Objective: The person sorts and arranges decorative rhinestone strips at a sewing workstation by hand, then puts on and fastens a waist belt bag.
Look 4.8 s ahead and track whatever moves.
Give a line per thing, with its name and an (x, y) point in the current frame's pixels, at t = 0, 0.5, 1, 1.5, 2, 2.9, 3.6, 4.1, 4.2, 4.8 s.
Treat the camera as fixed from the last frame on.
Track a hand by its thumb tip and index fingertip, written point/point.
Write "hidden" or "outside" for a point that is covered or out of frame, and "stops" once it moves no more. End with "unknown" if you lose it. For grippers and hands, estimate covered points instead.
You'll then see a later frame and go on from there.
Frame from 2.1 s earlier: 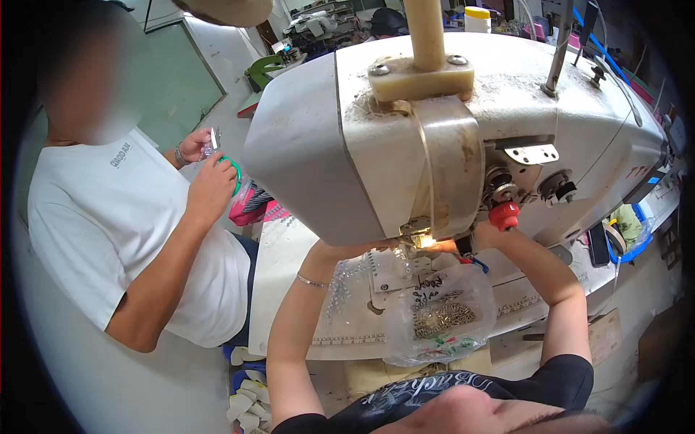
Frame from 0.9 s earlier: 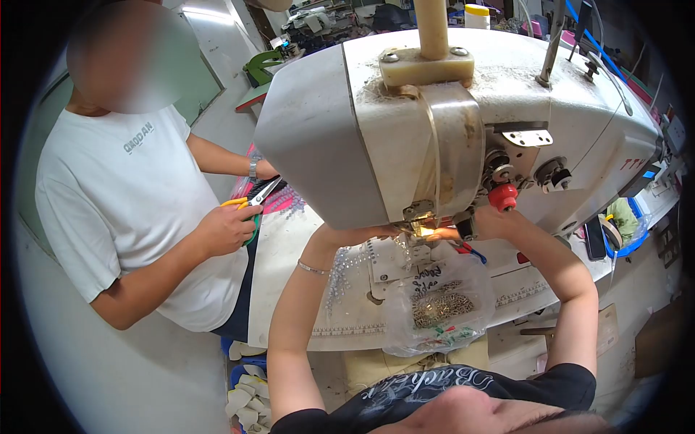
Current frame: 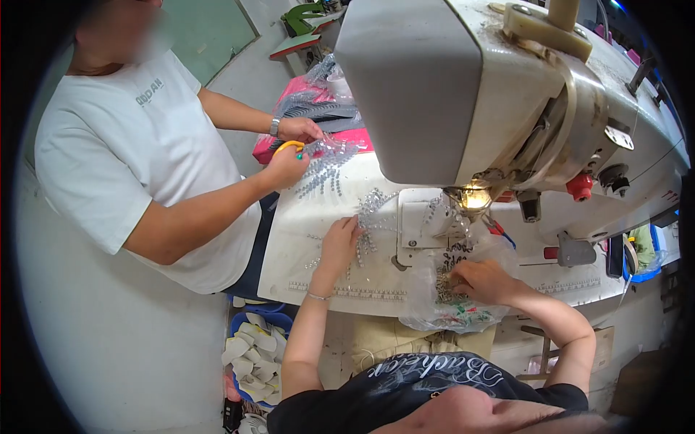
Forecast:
silver rhinestone strip: hidden (362, 238) (387, 264) (433, 276) (460, 275) (443, 273) (456, 271) (444, 277) (444, 277) (455, 272)
small metal buckle: hidden hidden (466, 274) (475, 259) (467, 268) (465, 270) (470, 261) (471, 259) (471, 259) (465, 267)
left hand: (361, 231)/(356, 218) (362, 238)/(362, 227) (372, 252)/(374, 252) (430, 283)/(436, 274) (467, 287)/(463, 271) (447, 278)/(450, 272) (451, 282)/(450, 279) (453, 282)/(453, 279) (454, 283)/(454, 279) (461, 282)/(461, 271)
right hand: (457, 294)/(457, 283) (466, 283)/(465, 276) (470, 275)/(470, 272) (480, 258)/(474, 262) (472, 268)/(469, 267) (487, 264)/(482, 251) (477, 263)/(474, 255) (476, 265)/(477, 250) (476, 266)/(479, 249) (472, 274)/(475, 259)

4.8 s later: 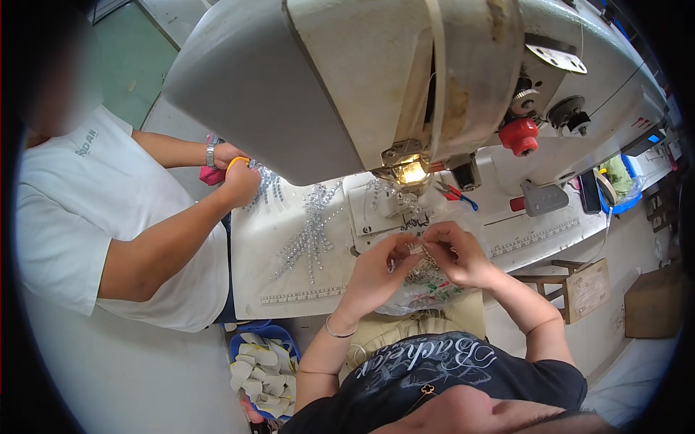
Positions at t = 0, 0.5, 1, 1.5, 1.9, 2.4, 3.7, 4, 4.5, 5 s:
silver rhinestone strip: (410, 252) (414, 254) (403, 217) (399, 203) (399, 202) (399, 201) (396, 199) (398, 199) (397, 198) hidden
small metal buckle: (420, 243) (421, 251) (420, 211) hidden hidden hidden hidden hidden hidden hidden
left hand: (419, 261)/(418, 249) (420, 266)/(419, 260) (414, 225)/(410, 220) (389, 189)/(391, 172) (380, 188)/(379, 171) (384, 189)/(385, 169) (381, 188)/(386, 159) (379, 188)/(382, 164) (377, 179)/(380, 155) (331, 219)/(305, 202)
right hand: (430, 248)/(429, 233) (428, 258)/(421, 246) (428, 218)/(430, 204) (427, 191)/(426, 173) (427, 192)/(437, 174) (424, 188)/(438, 172) (422, 188)/(419, 164) (437, 191)/(441, 168) (438, 192)/(454, 171) (431, 260)/(426, 242)

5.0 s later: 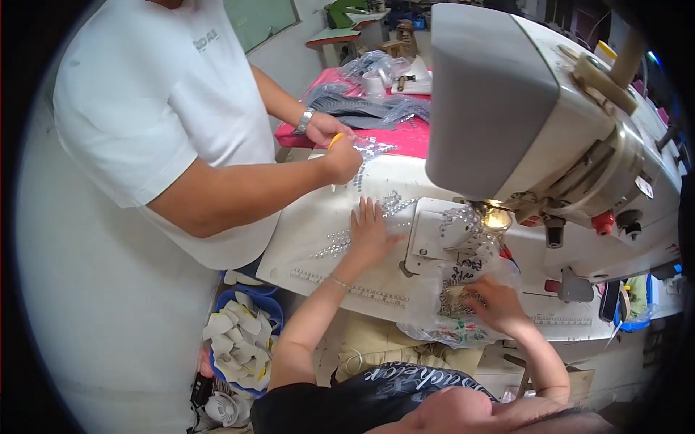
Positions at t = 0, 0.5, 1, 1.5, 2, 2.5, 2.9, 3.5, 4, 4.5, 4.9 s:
silver rhinestone strip: hidden hidden (365, 227) (397, 274) (428, 282) (437, 289) (457, 293) (465, 308) stops
small metal buckle: hidden hidden hidden hidden (453, 287) (473, 289) (492, 263) (488, 278) (486, 278) (480, 284) (477, 286)
left hand: (397, 229)/(381, 203) (374, 234)/(364, 215) (367, 234)/(360, 207) (401, 272)/(409, 258) (427, 283)/(435, 275) (439, 288)/(445, 280) (458, 290)/(459, 287) (469, 296)/(469, 290) stops
right hand: (471, 300)/(473, 284) (454, 311)/(453, 302) (461, 299)/(465, 296) (456, 310)/(453, 299) (470, 296)/(466, 292) (482, 296)/(479, 293) (494, 275)/(500, 259) (491, 286)/(499, 277) (490, 285)/(495, 275) (487, 288)/(489, 279) (484, 291)/(486, 281)

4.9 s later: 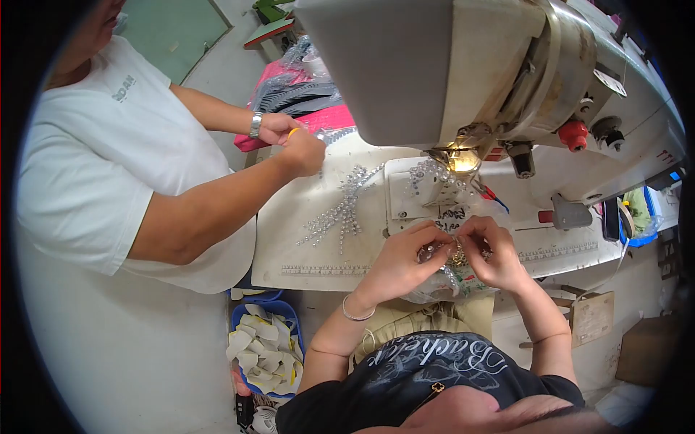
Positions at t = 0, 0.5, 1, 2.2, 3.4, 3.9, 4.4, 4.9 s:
silver rhinestone strip: (445, 266) (445, 243) (457, 267) (437, 195) stops
small metal buckle: (455, 238) (452, 237) (469, 232) hidden hidden hidden hidden hidden
left hand: (450, 252)/(447, 245) (448, 246)/(446, 237) (459, 246)/(459, 239) (435, 172)/(434, 162) (441, 175)/(448, 159) (431, 176)/(439, 154) (434, 173)/(437, 157) (429, 172)/(434, 149)
right hand: (465, 241)/(464, 230) (461, 243)/(462, 230) (475, 234)/(476, 223) (470, 184)/(473, 166) (461, 176)/(464, 148) (466, 177)/(471, 162) (466, 181)/(467, 163) (469, 179)/(475, 164)

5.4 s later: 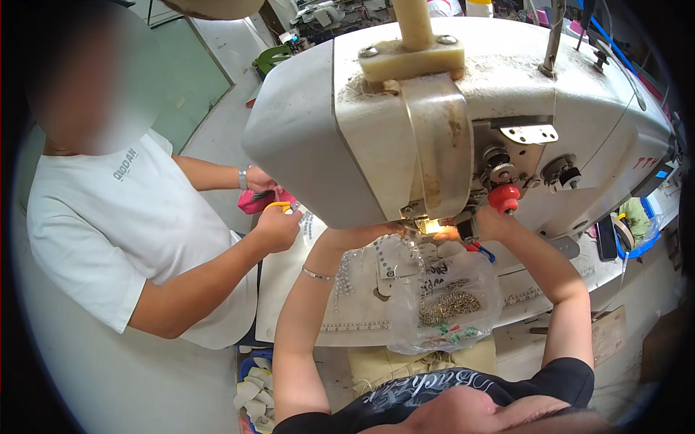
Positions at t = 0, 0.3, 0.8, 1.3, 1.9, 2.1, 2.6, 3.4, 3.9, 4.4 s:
silver rhinestone strip: hidden hidden hidden hidden hidden (328, 264) (330, 268) (417, 299) (418, 297) (425, 300)
small metal buckle: hidden hidden hidden hidden hidden hidden (434, 305) (446, 282) (441, 281) (437, 284)
left hand: (403, 231)/(407, 211) (402, 233)/(404, 208) (404, 236)/(407, 213) (402, 233)/(408, 212) (347, 266)/(331, 251) (336, 270)/(323, 257) (331, 270)/(327, 263) (420, 298)/(422, 294) (422, 302)/(423, 297) (426, 304)/(427, 301)
right hand: (443, 235)/(441, 212) (443, 238)/(439, 215) (446, 237)/(447, 218) (447, 244)/(447, 217) (437, 315)/(439, 305) (440, 314)/(439, 308) (444, 307)/(441, 304) (455, 282)/(445, 281) (453, 286)/(447, 270) (446, 289)/(443, 278)

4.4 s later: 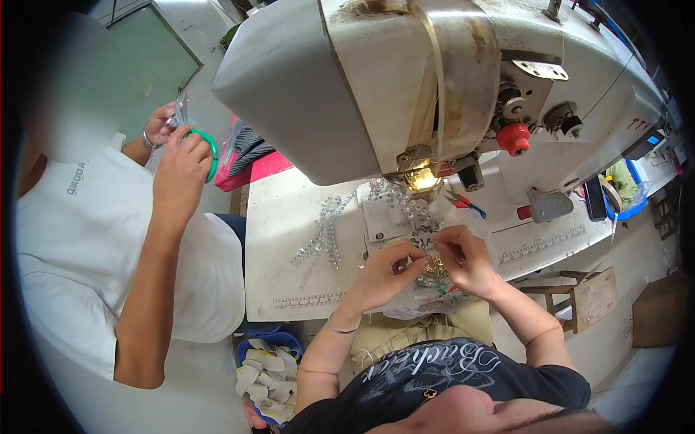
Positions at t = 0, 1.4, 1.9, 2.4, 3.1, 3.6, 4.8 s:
silver rhinestone strip: (421, 260) (428, 247) (436, 264) (415, 211) (403, 206) (402, 209) (398, 208)
small metal buckle: (432, 243) (433, 252) (440, 256) (424, 196) hidden hidden hidden
left hand: (423, 264)/(424, 261) (428, 259)/(428, 252) (436, 266)/(436, 261) (412, 208)/(410, 200) (397, 193)/(397, 177) (397, 190)/(397, 176) (395, 191)/(399, 169)
right hand: (442, 248)/(439, 236) (440, 251)/(440, 245) (444, 256)/(443, 248) (439, 197)/(437, 181) (441, 194)/(445, 180) (439, 192)/(446, 179) (438, 196)/(439, 175)

